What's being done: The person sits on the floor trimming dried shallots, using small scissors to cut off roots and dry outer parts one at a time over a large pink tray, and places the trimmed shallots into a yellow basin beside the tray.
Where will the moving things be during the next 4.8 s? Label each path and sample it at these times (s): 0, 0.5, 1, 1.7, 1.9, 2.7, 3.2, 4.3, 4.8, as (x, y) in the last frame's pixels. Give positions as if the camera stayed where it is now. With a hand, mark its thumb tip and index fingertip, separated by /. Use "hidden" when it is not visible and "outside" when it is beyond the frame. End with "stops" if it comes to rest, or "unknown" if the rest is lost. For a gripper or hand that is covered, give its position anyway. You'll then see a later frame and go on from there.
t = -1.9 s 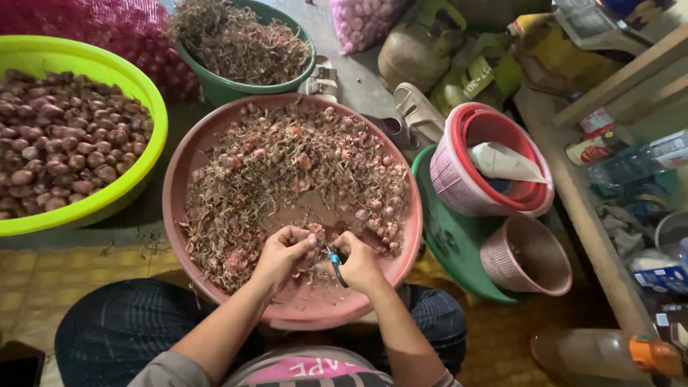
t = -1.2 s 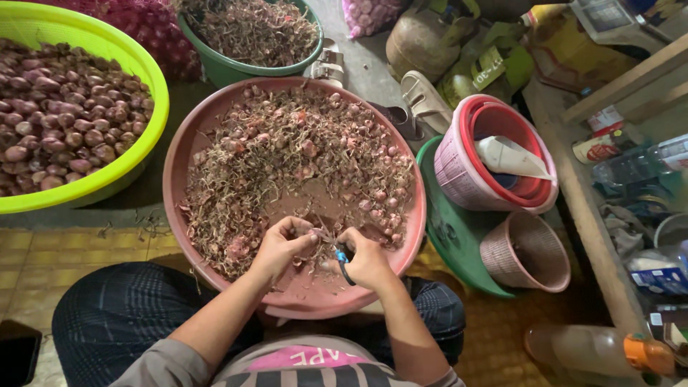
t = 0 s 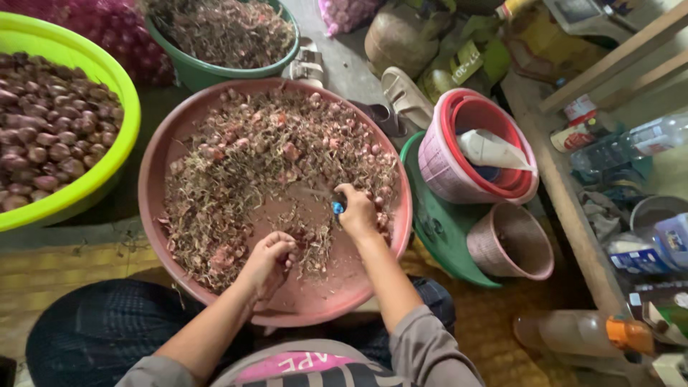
small scissors with blue-wrapped handle: (337, 205) (321, 237) (323, 240) (329, 240) (328, 241) (323, 258) (336, 239) (170, 214) (239, 214)
small reddish shallot: (291, 256) (305, 233) (310, 240) (319, 239) (313, 238) (296, 242) hidden hidden hidden
clump of dried shallot roots and skins: (204, 239) (204, 239) (204, 239) (204, 239) (204, 239) (204, 239) (204, 239) (209, 222) (283, 194)
left hand: (293, 241)/(292, 239) (299, 233)/(303, 227) (304, 243)/(305, 242) (299, 230)/(299, 228) (305, 238)/(305, 238) (295, 231)/(299, 232) (187, 166)/(127, 132) (161, 202)/(182, 192) (257, 211)/(261, 205)
right hand: (334, 199)/(338, 183) (304, 237)/(314, 215) (308, 241)/(320, 218) (315, 239)/(325, 221) (313, 242)/(323, 220) (316, 262)/(324, 247) (314, 244)/(337, 223) (233, 231)/(222, 213) (298, 196)/(302, 181)

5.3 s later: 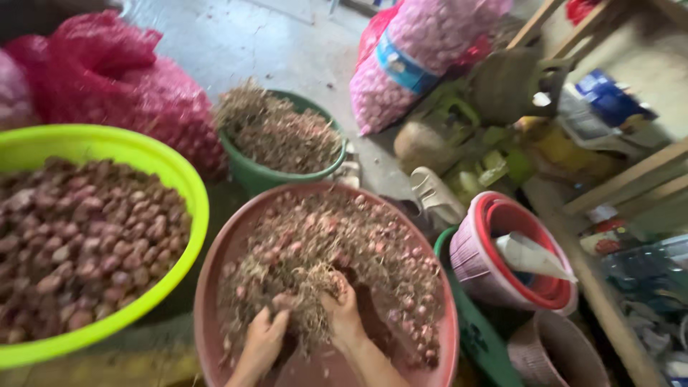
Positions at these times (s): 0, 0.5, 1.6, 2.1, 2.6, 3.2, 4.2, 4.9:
small scissors with blue-wrapped handle: (268, 311) (265, 315) (206, 302) (195, 300) (227, 297) (257, 328) (290, 333) (331, 327)
clump of dried shallot roots and skins: (313, 296) (336, 241) hidden hidden hidden hidden hidden hidden
left hand: (291, 307)/(295, 303) (293, 298)/(297, 294) (228, 290)/(236, 297) (218, 287)/(224, 293) (254, 291)/(256, 289) (263, 306)/(273, 299) (282, 301)/(289, 300) (295, 309)/(301, 291)
right hand: (319, 290)/(328, 272) (342, 226)/(346, 217) (308, 362)/(309, 327) (261, 342)/(254, 314) (337, 311)/(336, 299) (321, 341)/(320, 325) (290, 349)/(291, 327) (335, 342)/(331, 307)

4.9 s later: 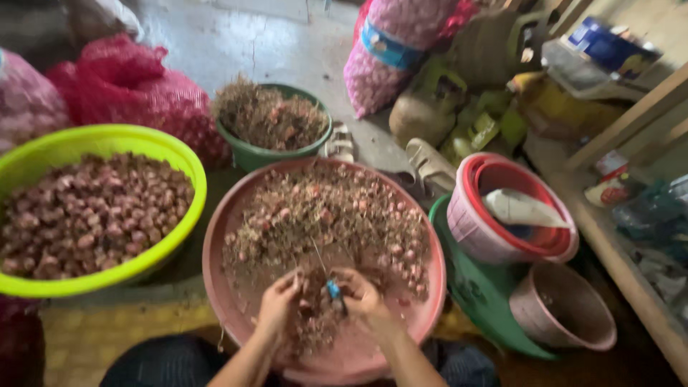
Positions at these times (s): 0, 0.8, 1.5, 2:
small scissors with blue-wrapped handle: (333, 290) (342, 314) (347, 329) (358, 320)
small shallot with dry roots: (298, 281) (317, 290) (318, 299) (304, 300)
left hand: (300, 276)/(306, 261) (314, 290)/(313, 284) (316, 299)/(315, 288) (310, 297)/(308, 289)
right hand: (337, 302)/(333, 273) (334, 326)/(339, 305) (336, 342)/(347, 320) (344, 331)/(350, 315)

